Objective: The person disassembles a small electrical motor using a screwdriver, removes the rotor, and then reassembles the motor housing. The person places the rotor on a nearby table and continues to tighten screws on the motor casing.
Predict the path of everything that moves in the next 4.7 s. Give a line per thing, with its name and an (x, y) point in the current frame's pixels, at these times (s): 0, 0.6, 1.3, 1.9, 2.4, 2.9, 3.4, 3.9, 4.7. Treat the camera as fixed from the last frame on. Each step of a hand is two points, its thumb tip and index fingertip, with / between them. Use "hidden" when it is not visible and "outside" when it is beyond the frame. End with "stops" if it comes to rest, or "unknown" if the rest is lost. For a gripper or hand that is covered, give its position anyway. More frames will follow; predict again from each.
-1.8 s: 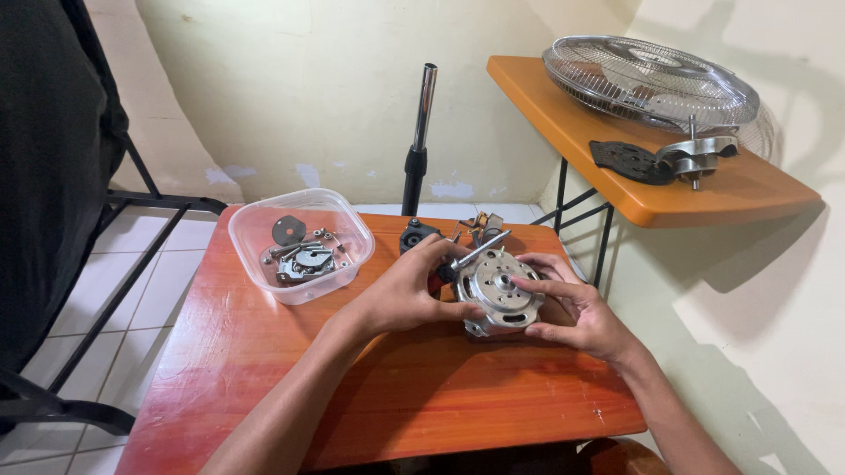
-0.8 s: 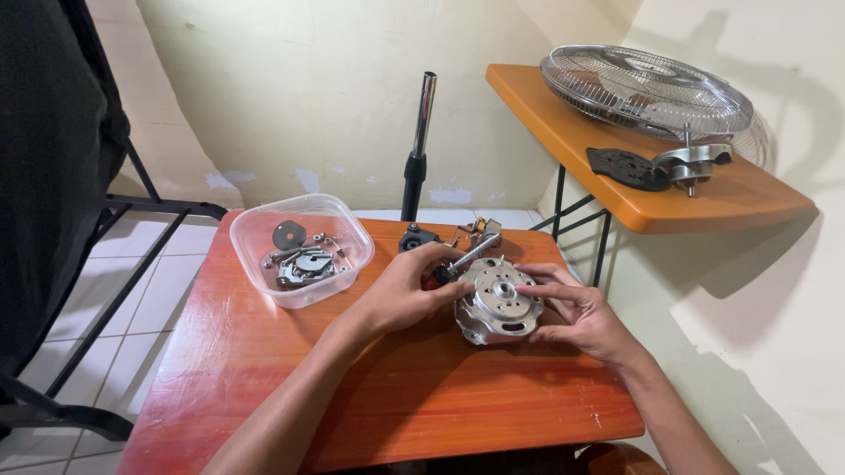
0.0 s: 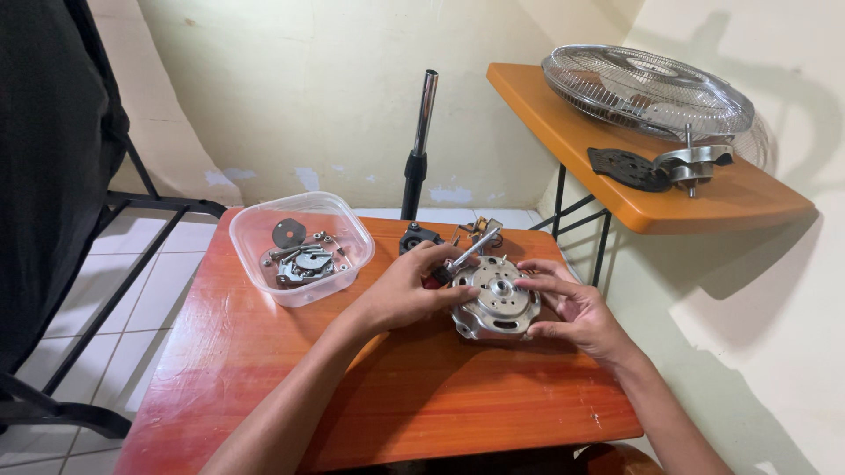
left hand: (475, 296)/(475, 265) (474, 292)/(457, 262) (469, 293)/(454, 275) (470, 296)/(451, 278) (472, 298)/(450, 277) (471, 295)/(451, 274) (470, 295)/(461, 263) (468, 295)/(460, 270) (475, 326)/(459, 270)
right hand: (531, 337)/(518, 285) (534, 329)/(519, 286) (527, 340)/(515, 290) (509, 349)/(504, 287) (511, 349)/(505, 289) (512, 350)/(506, 294) (533, 353)/(519, 267) (528, 355)/(518, 273) (520, 351)/(517, 267)

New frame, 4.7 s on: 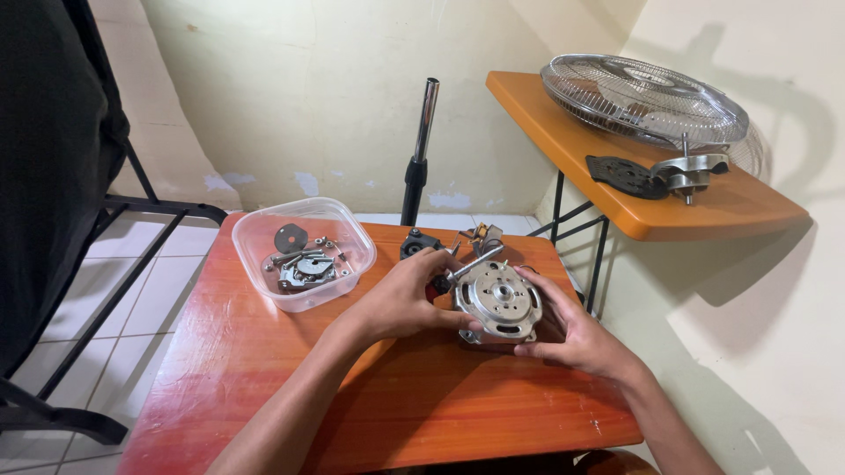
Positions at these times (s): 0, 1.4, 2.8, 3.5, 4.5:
left hand: (476, 330)/(460, 274) (464, 330)/(466, 281) (469, 310)/(458, 287) (479, 309)/(477, 278) (487, 320)/(476, 273)
right hand: (519, 355)/(517, 272) (490, 365)/(505, 277) (483, 345)/(480, 310) (532, 320)/(518, 282) (527, 318)/(513, 278)

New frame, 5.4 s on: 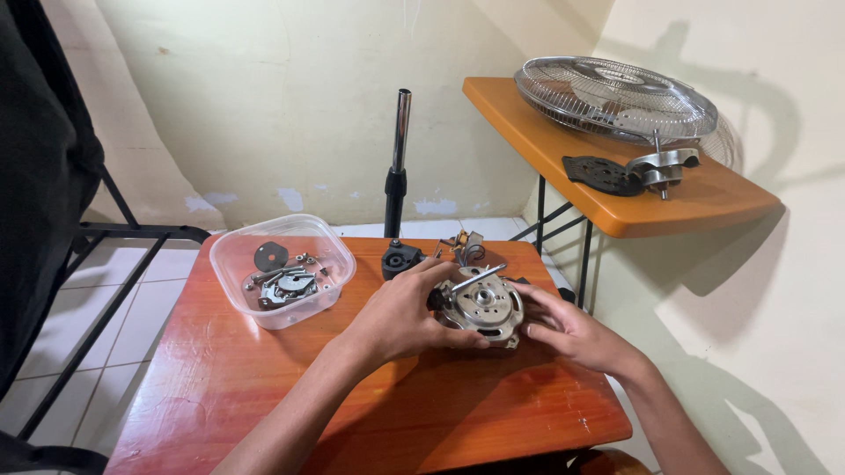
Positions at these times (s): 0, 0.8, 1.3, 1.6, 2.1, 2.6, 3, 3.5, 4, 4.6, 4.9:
red and black screwdriver: (449, 292) (439, 295) (438, 296) (435, 296) (434, 298) (433, 298) (434, 299) (442, 292) (439, 286) (432, 278) (435, 280)
silver motor housing with stator: (482, 309) (481, 311) (481, 311) (482, 312) (484, 310) (484, 309) (482, 309) (495, 296) (489, 297) (479, 304) (475, 312)
left hand: (481, 347)/(462, 281) (465, 346)/(463, 275) (466, 346)/(465, 278) (457, 352)/(462, 285) (452, 338)/(463, 279) (448, 334)/(463, 278) (450, 329)/(465, 274) (453, 312)/(472, 259) (452, 305)/(463, 258) (453, 288)/(453, 275) (449, 296)/(454, 273)
right hand: (524, 331)/(504, 286) (520, 356)/(503, 281) (512, 359)/(502, 281) (510, 359)/(500, 280) (489, 348)/(498, 272) (485, 351)/(498, 266) (481, 361)/(471, 329) (498, 327)/(490, 292) (491, 332)/(474, 299) (474, 348)/(488, 314) (465, 358)/(484, 317)

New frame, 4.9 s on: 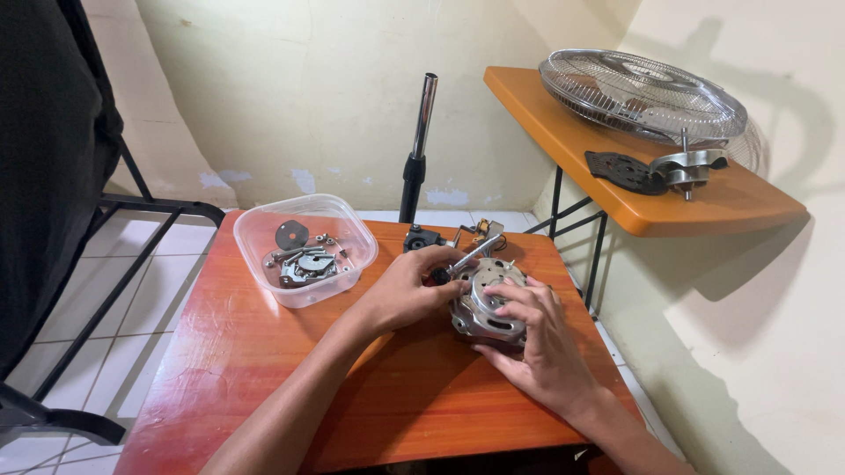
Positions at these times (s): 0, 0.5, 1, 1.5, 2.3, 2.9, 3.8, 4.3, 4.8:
red and black screwdriver: (450, 270) (449, 270) (452, 270) (450, 267) (463, 232) (459, 254) (394, 247) (346, 236) (339, 248)
silver motor housing with stator: (491, 303) (495, 302) (498, 301) (499, 300) (498, 303) (502, 301) (474, 322) stops
left hand: (464, 287)/(469, 265) (461, 289)/(466, 266) (465, 287)/(466, 266) (466, 289)/(464, 267) (469, 253)/(473, 208) (482, 305)/(486, 279) (389, 267)/(402, 234) (348, 256)/(351, 232) (344, 269)/(350, 238)
right hand: (477, 350)/(500, 310) (503, 330)/(516, 265) (501, 336)/(513, 269) (507, 337)/(520, 262) (526, 310)/(521, 266) (525, 311)/(516, 278) (439, 265)/(430, 223) (396, 231)/(381, 218) (379, 249)/(366, 235)

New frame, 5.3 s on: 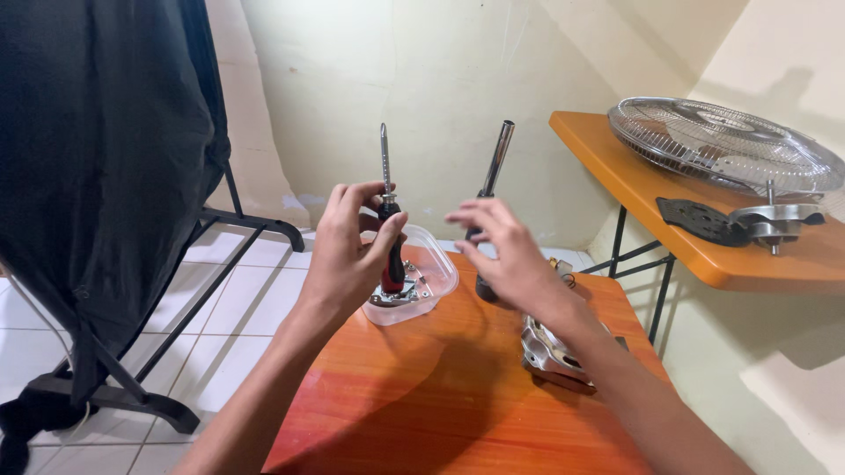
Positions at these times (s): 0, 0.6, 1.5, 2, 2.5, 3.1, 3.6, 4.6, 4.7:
red and black screwdriver: (389, 208) (409, 247) (402, 253) stops
silver motor cover with rotor and shaft: (774, 222) (774, 222) (774, 222) (563, 235) (566, 237) (594, 236) (571, 256) (509, 299) (509, 300)
left hand: (399, 215)/(388, 191) (404, 266)/(398, 249) (563, 228)/(575, 209) (550, 268)/(551, 209) (542, 269)/(551, 224) (566, 274)/(582, 222) (542, 304)/(573, 233) (519, 354)/(521, 252) (525, 356)/(515, 252)
right hand: (456, 245)/(450, 221) (457, 284)/(448, 257) (603, 236)/(629, 184) (573, 264)/(572, 197) (564, 269)/(568, 222) (579, 274)/(613, 204) (559, 303)/(589, 220) (512, 351)/(542, 253) (504, 357)/(532, 252)

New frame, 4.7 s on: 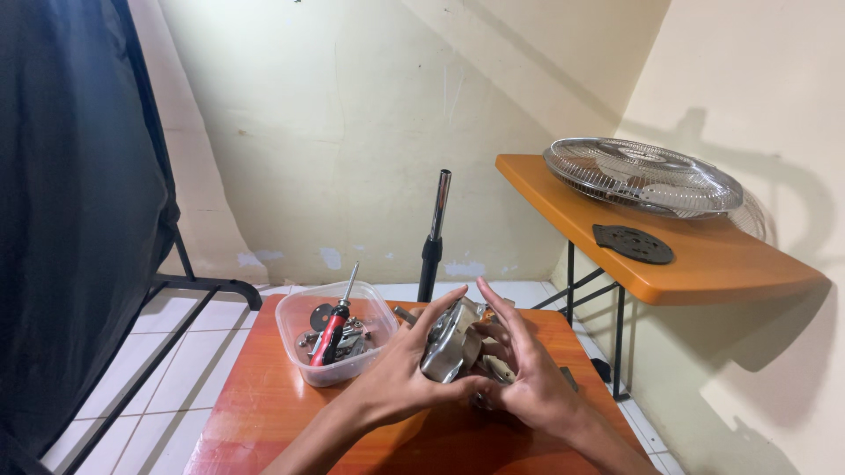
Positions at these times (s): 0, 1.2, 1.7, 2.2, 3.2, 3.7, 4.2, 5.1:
silver motor housing with stator: (496, 372) (517, 340) (524, 337) (541, 335) (532, 329) (528, 324) (526, 325) (535, 331)
silver motor cover with rotor and shaft: (453, 340) (448, 319) (465, 322) (504, 336) (492, 327) (483, 324) (484, 329) (495, 335)
left hand: (478, 392)/(463, 288) (450, 312)/(426, 268) (491, 346)/(464, 276) (530, 374)/(507, 297) (503, 351)/(486, 291) (492, 335)/(469, 287) (502, 334)/(471, 277) (525, 346)/(457, 301)
right hand: (464, 394)/(481, 285) (501, 370)/(500, 302) (539, 320)/(535, 300) (546, 324)/(533, 308) (554, 316)/(520, 310) (553, 316)/(527, 288) (523, 347)/(523, 289) (522, 361)/(534, 290)

